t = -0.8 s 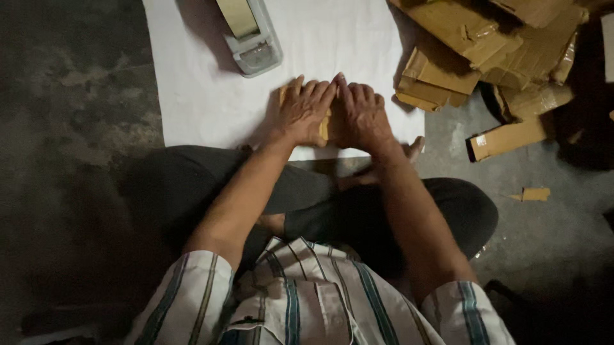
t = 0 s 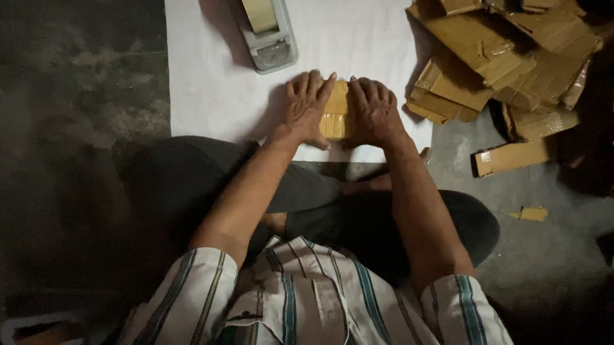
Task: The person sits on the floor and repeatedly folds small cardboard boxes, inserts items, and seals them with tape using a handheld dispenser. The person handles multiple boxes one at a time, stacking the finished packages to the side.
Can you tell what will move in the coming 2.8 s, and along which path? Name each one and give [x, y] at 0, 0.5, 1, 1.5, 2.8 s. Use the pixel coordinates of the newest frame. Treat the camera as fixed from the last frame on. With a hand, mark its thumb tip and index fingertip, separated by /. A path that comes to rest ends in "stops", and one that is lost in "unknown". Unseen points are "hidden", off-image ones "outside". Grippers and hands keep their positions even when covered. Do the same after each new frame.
small brown cardboard box: [338, 111] [340, 107] [337, 104] [325, 95] [339, 85]
grey tape dispenser with tape roll: [266, 29] [266, 29] [266, 29] [260, 18] [259, 16]
left hand: [324, 149]/[332, 74] [325, 141]/[333, 78] [324, 130]/[322, 83] [322, 125]/[319, 72] [325, 118]/[317, 77]
right hand: [343, 128]/[355, 75] [440, 74]/[456, 51] [287, 72]/[292, 62] [275, 32]/[289, 42] [288, 57]/[305, 50]

